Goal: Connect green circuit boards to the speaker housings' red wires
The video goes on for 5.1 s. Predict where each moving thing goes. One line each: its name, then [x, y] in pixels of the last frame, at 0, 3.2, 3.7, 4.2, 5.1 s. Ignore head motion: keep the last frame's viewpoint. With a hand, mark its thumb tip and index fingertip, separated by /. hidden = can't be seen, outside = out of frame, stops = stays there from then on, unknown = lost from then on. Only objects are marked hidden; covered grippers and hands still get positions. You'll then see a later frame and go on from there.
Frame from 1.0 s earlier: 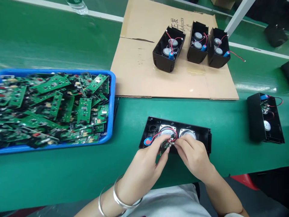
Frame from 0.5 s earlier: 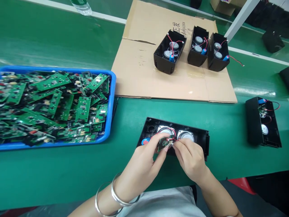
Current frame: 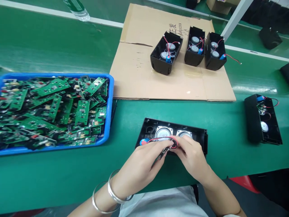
green circuit board: [163, 153] hidden hidden hidden [265, 110]
green circuit board: hidden hidden hidden outside [145, 143]
right hand: [173, 145]/[169, 139] [173, 135]/[168, 130] [177, 129]/[180, 123] [171, 133]/[171, 135] [154, 149]/[148, 153]

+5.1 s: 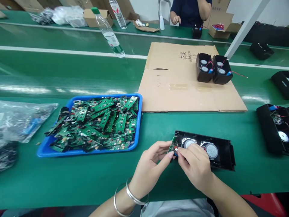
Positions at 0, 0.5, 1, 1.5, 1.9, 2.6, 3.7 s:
green circuit board: [173, 146] [176, 148] [167, 155] [186, 170] [192, 156] [194, 153] [190, 155]
left hand: [174, 154]/[174, 146] [175, 156]/[179, 149] [172, 162]/[170, 141] [191, 178]/[190, 166] [193, 160]/[196, 150] [196, 157]/[198, 149] [191, 158]/[189, 151]
right hand: [181, 151]/[176, 155] [183, 151]/[176, 152] [207, 151]/[196, 147] [205, 143]/[196, 142] [207, 153]/[201, 155] [202, 154]/[198, 157] [211, 147]/[209, 147]

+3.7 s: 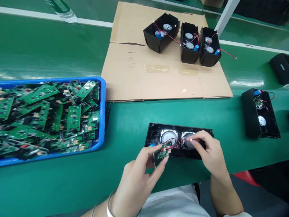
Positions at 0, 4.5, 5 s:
left hand: [164, 157]/[163, 148] [116, 114]/[120, 110] [41, 100]/[40, 94]

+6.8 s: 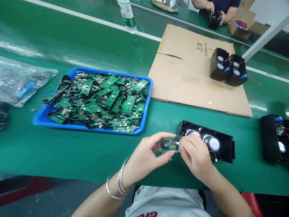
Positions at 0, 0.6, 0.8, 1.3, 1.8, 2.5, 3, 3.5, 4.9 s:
green circuit board: [169, 145] [172, 147] [172, 149] [173, 150] [199, 157] [202, 145] [202, 149] [196, 150] [203, 144]
left hand: [173, 150]/[177, 139] [176, 149]/[180, 144] [176, 152]/[182, 148] [175, 157]/[179, 146] [201, 162]/[201, 152] [203, 150]/[205, 141] [201, 151]/[209, 145] [197, 152]/[199, 145] [201, 148]/[205, 142]
right hand: [181, 144]/[177, 149] [180, 147]/[176, 145] [179, 150]/[176, 148] [221, 149]/[210, 149] [212, 152]/[208, 156] [208, 146]/[204, 153] [207, 146]/[200, 145] [207, 139]/[198, 136] [210, 144]/[204, 151]

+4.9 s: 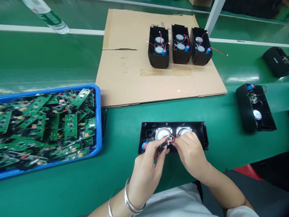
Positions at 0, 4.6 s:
left hand: [163, 150]/[166, 141] outside
right hand: [174, 141]/[172, 148] [162, 131]/[163, 130]

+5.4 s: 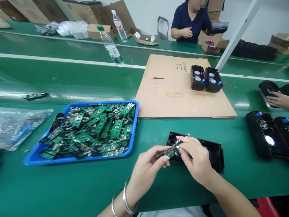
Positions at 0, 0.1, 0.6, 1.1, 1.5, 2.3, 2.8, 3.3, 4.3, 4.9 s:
green circuit board: [170, 152] [168, 151] [162, 153] [170, 158] [170, 156] [167, 165] [178, 157] [183, 156] [177, 155] [184, 152]
left hand: [171, 156]/[171, 150] [174, 158]/[170, 147] [170, 150]/[171, 145] [173, 160]/[175, 146] [172, 159]/[177, 150] [168, 168]/[169, 159] [180, 161]/[181, 153] [182, 161]/[187, 154] [178, 158]/[179, 152] [185, 156]/[185, 149]
right hand: [182, 148]/[176, 151] [182, 148]/[177, 151] [175, 153]/[171, 154] [176, 153]/[172, 152] [177, 155]/[173, 154] [195, 158]/[188, 159] [192, 155]/[189, 160] [190, 155]/[189, 162] [183, 154]/[184, 145] [193, 156]/[190, 158]

